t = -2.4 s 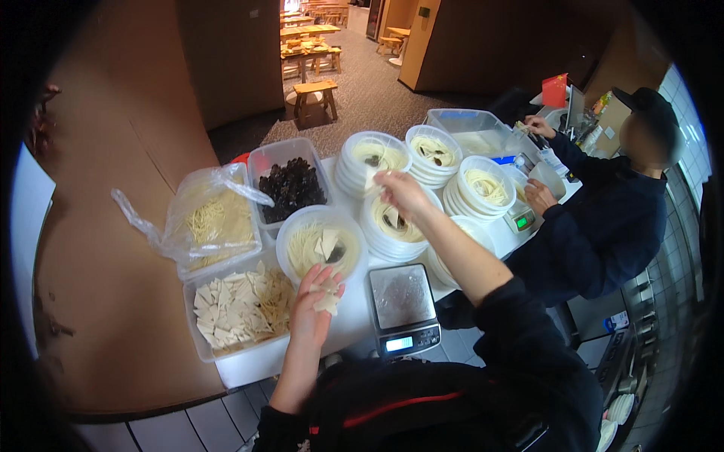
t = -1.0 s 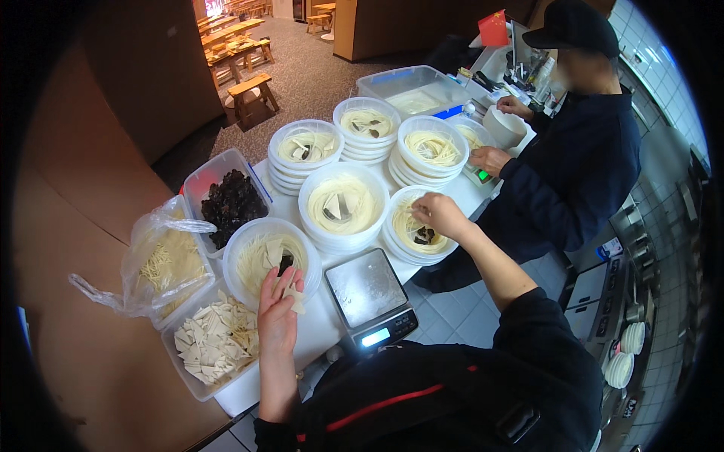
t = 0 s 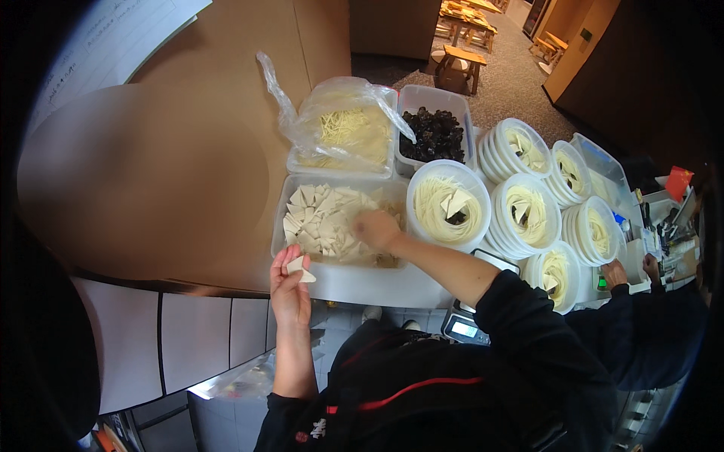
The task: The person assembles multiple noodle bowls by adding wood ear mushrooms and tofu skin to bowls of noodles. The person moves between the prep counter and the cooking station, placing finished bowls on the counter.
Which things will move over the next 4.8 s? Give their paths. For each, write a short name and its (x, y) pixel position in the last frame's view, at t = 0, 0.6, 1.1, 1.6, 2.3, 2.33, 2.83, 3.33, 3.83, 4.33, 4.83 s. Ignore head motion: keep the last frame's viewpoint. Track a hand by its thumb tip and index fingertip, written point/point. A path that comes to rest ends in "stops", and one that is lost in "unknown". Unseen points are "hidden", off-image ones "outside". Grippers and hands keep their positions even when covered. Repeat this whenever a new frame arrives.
plastic bowl of noodles with toppings: (448, 205) (448, 205) (428, 207) (469, 179) (502, 202) (498, 195) hidden hidden hidden hidden hidden
plastic bowl of noodles with toppings: (554, 276) (554, 276) (554, 276) (553, 278) (568, 254) (568, 243) (491, 189) (393, 224) hidden hidden hidden
plastic bowl of noodles with toppings: (523, 147) (523, 147) (523, 147) (523, 147) (523, 147) (523, 147) (523, 147) (523, 146) (525, 266) (533, 440) outside
left hand: (298, 271)/(287, 249) (446, 241)/(458, 222) (400, 195)/(393, 180) (450, 156)/(447, 154) (497, 188)/(490, 190) (498, 188)/(491, 190) (462, 180)/(461, 175) (369, 252)/(365, 236) (431, 274)/(422, 252) (509, 396)/(509, 387) outside
right hand: (357, 234)/(359, 232) (440, 218)/(423, 218) (585, 160)/(581, 159) (571, 305)/(571, 299) (585, 288)/(582, 290) (586, 277)/(583, 278) (565, 192)/(560, 198) (531, 157)/(527, 161) (578, 302)/(573, 300) outside outside

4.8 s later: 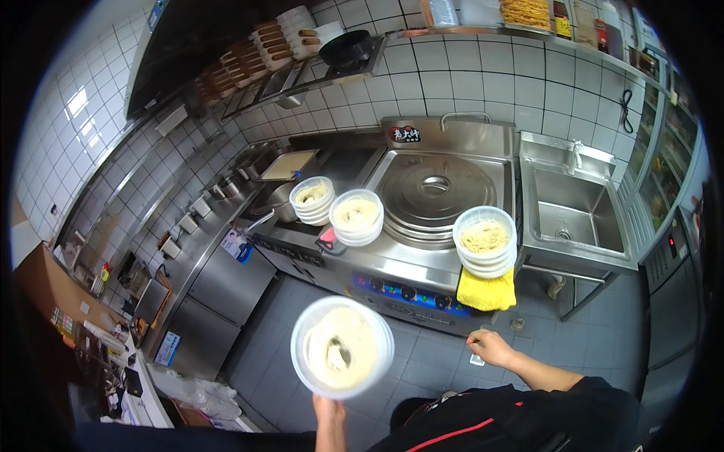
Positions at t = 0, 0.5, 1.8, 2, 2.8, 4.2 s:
plastic bowl of noodles with toppings: (339, 347) (297, 174) (351, 199) (351, 199) (351, 199) hidden
left hand: (327, 377)/(326, 370) (290, 204)/(292, 205) (319, 243)/(321, 241) (343, 304)/(350, 301) outside unknown
right hand: (469, 346)/(468, 344) (431, 306)/(430, 304) (408, 254)/(404, 253) (401, 279)/(398, 281) outside outside

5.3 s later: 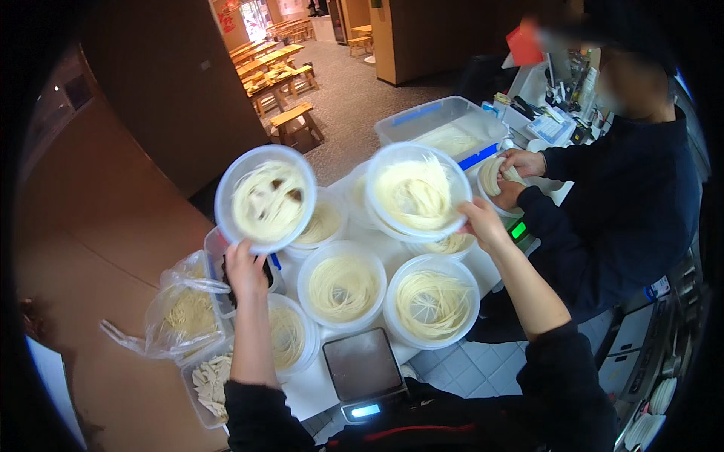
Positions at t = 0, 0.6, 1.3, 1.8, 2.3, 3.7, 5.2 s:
plastic bowl of noodles with toppings: (267, 199) (235, 374) (235, 366) (242, 376) (366, 406) hidden hidden
stacked bowls of plain noodles: (416, 192) (309, 207) stops
stacked bowls of plain noodles: (441, 241) (441, 241) (457, 203) (332, 275) (343, 275) stops
left hand: (248, 242)/(246, 237) (242, 410)/(242, 401) (240, 404)/(233, 393) (247, 414)/(240, 400) (330, 427)/(326, 417) (546, 429)/(542, 426) outside
right hand: (456, 206)/(452, 208) (415, 193)/(427, 193) (490, 203)/(496, 206) (371, 255)/(379, 249) (418, 402)/(406, 385) unknown

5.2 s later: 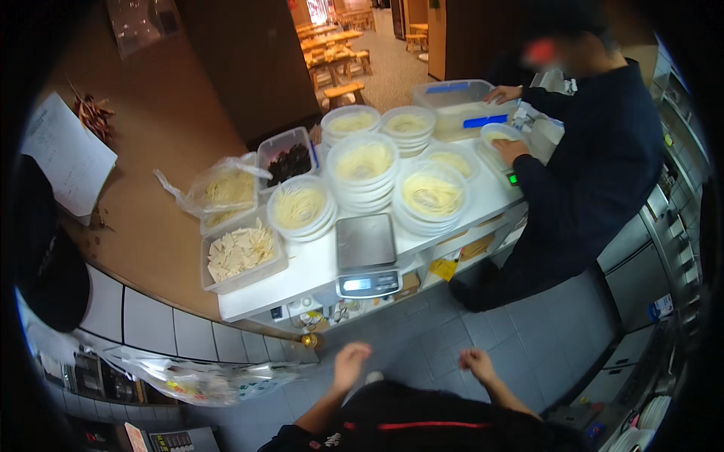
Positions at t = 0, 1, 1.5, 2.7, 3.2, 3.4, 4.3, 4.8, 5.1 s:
small wood ear mushroom piece: hidden hidden (286, 160) (302, 206) stops
small wood ear mushroom piece: hidden hidden hidden hidden hidden (287, 162) (292, 201) (292, 204) (291, 208)
left hand: (362, 353)/(367, 354) (254, 282)/(257, 279) (246, 256)/(249, 255) (275, 218)/(274, 214) (250, 247)/(251, 244) (249, 237)/(249, 235) (289, 205)/(289, 201) (286, 211)/(285, 205) (289, 211)/(286, 209)
right hand: (462, 355)/(458, 357) (293, 173)/(293, 172) (286, 167)/(287, 165) (305, 197)/(304, 191) (295, 180)/(294, 177) (287, 169)/(287, 168) (291, 198)/(292, 196) (295, 198)/(295, 194) (290, 207)/(289, 206)

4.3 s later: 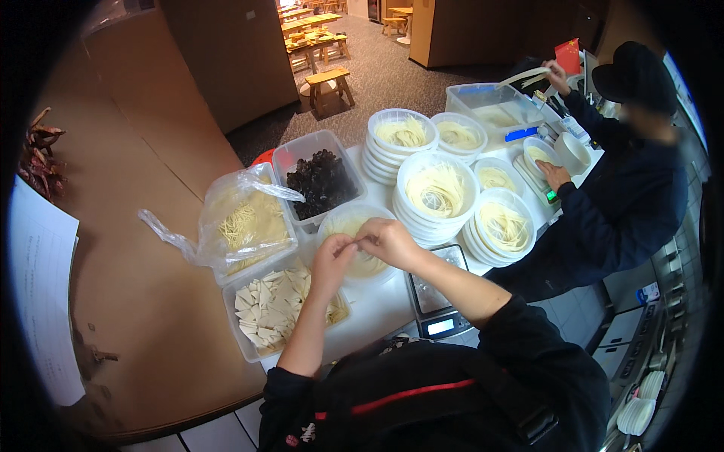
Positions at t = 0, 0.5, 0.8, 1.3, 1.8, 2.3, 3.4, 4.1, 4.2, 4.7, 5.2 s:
small wood ear mushroom piece: (356, 241) (350, 241) (349, 246) (354, 251) (359, 256) stops
thin wood ear mushroom piece: hidden hidden hidden hidden hidden (341, 222) (348, 239) (397, 237) (401, 233) (429, 199) (431, 199)
left hand: (354, 247)/(352, 241) (344, 251)/(341, 243) (348, 251)/(344, 249) (354, 247)/(351, 240) (311, 279)/(310, 274) (334, 234)/(332, 226) (341, 237)/(336, 233) (394, 240)/(390, 235) (397, 239)/(394, 234) (330, 196)/(330, 184) (317, 210)/(316, 202)
right hand: (362, 240)/(363, 238) (359, 236)/(356, 230) (357, 250)/(352, 247) (370, 202)/(371, 206) (337, 199)/(334, 196) (342, 222)/(342, 220) (434, 190)/(437, 185) (403, 237)/(402, 234) (406, 237)/(405, 234) (436, 199)/(434, 197) (446, 199)/(444, 193)

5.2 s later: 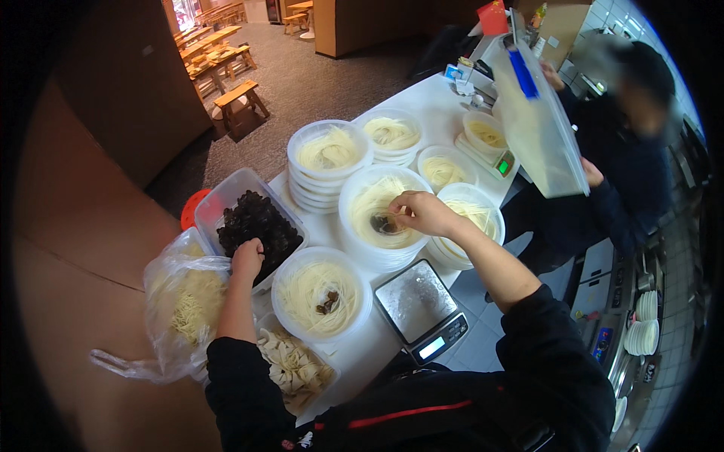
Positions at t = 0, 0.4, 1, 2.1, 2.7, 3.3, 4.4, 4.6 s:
large wood ear mushroom piece: hidden (237, 246) (293, 296) (312, 307) (317, 310) (324, 305) (329, 346) (324, 343)
wood ear mushroom fragment: hidden hidden hidden hidden hidden hidden (412, 237) (461, 219)
left hand: (261, 259)/(257, 251) (240, 243)/(235, 239) (271, 296)/(287, 285) (318, 299)/(314, 296) (337, 304)/(321, 289) (325, 309)/(321, 304) (318, 316)/(323, 318) (299, 317)/(311, 317)
right hand: (399, 218)/(395, 211) (347, 239)/(341, 230) (308, 303)/(296, 287) (331, 297)/(325, 292) (329, 291)/(327, 297) (332, 297)/(330, 295) (403, 249)/(398, 247) (450, 221)/(452, 208)

